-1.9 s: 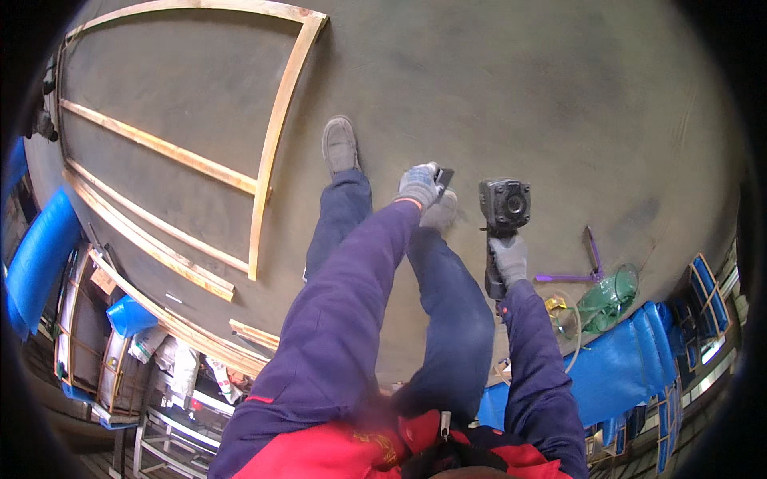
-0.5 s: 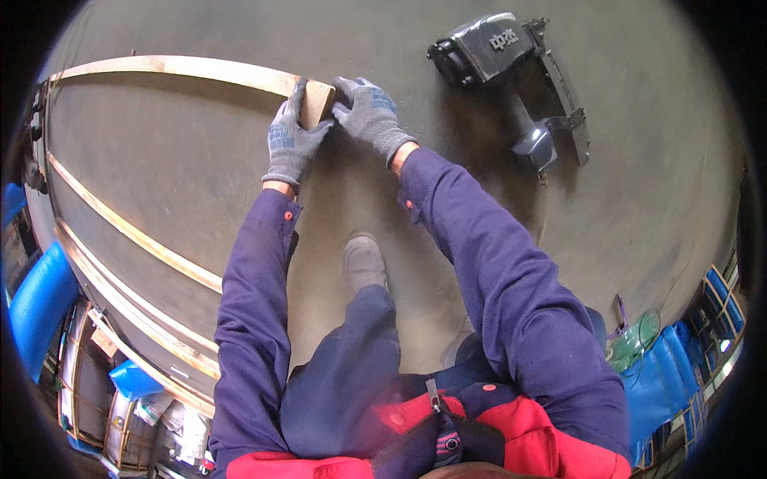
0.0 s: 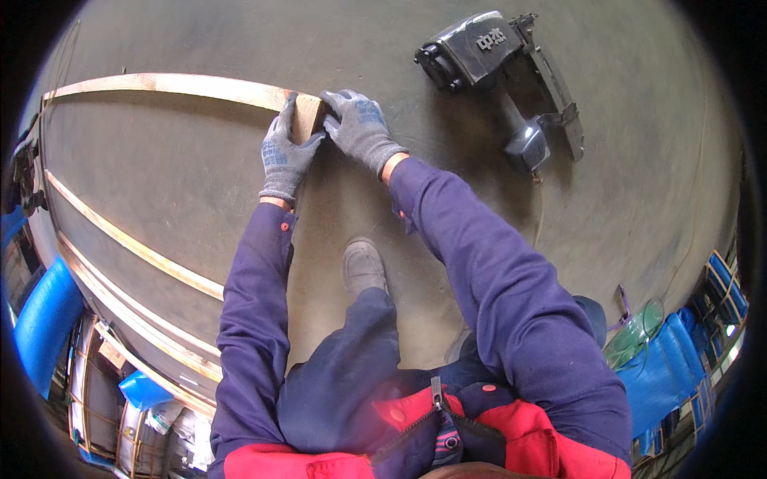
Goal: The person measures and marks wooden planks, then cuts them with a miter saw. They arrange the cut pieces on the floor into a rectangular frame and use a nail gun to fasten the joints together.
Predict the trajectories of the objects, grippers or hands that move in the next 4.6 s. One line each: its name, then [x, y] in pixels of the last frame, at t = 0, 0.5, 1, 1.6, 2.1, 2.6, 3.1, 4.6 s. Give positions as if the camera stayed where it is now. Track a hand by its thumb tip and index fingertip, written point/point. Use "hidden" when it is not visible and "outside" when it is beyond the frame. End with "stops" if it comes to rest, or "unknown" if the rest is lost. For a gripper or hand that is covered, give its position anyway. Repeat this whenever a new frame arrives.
black pneumatic nail gun: [501, 78] [501, 78] [501, 78] [501, 78] [501, 78] [486, 81] [361, 131] [567, 430]
short wooden crosspiece plank: [304, 122] [303, 122] [306, 120] [317, 115] [323, 113] [300, 222] [308, 217] [283, 301]
left hand: [323, 132]/[292, 94] [323, 131]/[290, 93] [321, 129]/[293, 91] [324, 126]/[295, 90] [330, 124]/[295, 88] [311, 235]/[258, 213] [308, 238]/[268, 216] [430, 469]/[424, 466]
right hand: [326, 117]/[326, 94] [327, 117]/[325, 96] [321, 118]/[316, 95] [326, 121]/[328, 100] [381, 97]/[393, 74] [485, 114]/[500, 88] [376, 169]/[380, 152] [572, 425]/[579, 426]

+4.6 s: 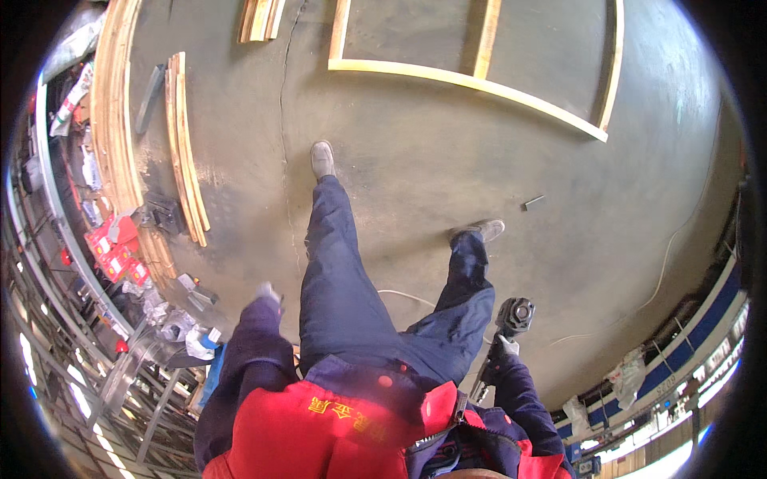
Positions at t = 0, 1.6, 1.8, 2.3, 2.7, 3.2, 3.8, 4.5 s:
black pneumatic nail gun: [511, 326] [376, 132] [376, 132] [376, 132] [376, 132] [376, 132] [407, 135] [336, 73]
short wooden crosspiece plank: [477, 84] [445, 77] [444, 76] [442, 76] [437, 74] [433, 73] [439, 76] [439, 76]
left hand: [283, 296]/[273, 287] [340, 75]/[339, 64] [340, 75]/[339, 65] [340, 78]/[339, 66] [339, 76]/[338, 67] [340, 79]/[339, 66] [328, 78]/[317, 61] [298, 105]/[282, 93]
right hand: [497, 334]/[498, 339] [352, 73]/[351, 55] [353, 73]/[353, 57] [352, 75]/[354, 58] [349, 74]/[352, 58] [344, 73]/[346, 55] [390, 150]/[416, 136] [337, 89]/[343, 89]

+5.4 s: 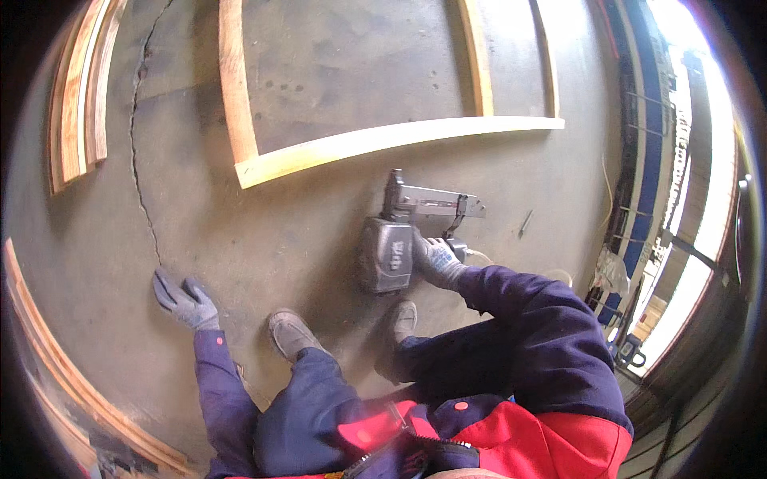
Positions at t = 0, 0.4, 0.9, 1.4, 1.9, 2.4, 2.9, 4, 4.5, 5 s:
black pneumatic nail gun: [405, 237] [408, 232] [419, 225] stops
left hand: [188, 277]/[159, 269] [221, 295]/[194, 277] outside outside outside outside outside outside unknown
right hand: [416, 263]/[412, 226] [435, 275]/[432, 237] [568, 340]/[568, 325] outside/[442, 462] outside unknown

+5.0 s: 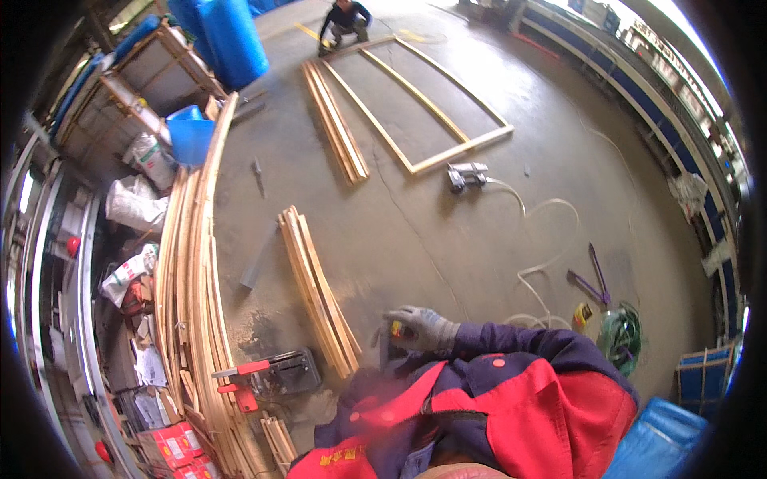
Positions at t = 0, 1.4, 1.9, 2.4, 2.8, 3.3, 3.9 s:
red and yellow tape measure: [399, 329] [435, 95] [431, 78] [447, 38] [487, 54] [481, 60] [538, 60]
left hand: [379, 330]/[387, 324] [432, 104]/[432, 109] [428, 85]/[429, 90] [448, 49]/[439, 45] [457, 65]/[450, 61] [475, 60]/[475, 68] outside
right hand: [394, 345]/[384, 316] [434, 97]/[437, 93] [430, 83]/[434, 78] [445, 49]/[452, 43] [483, 63]/[482, 51] [478, 65]/[475, 52] [545, 115]/[539, 117]

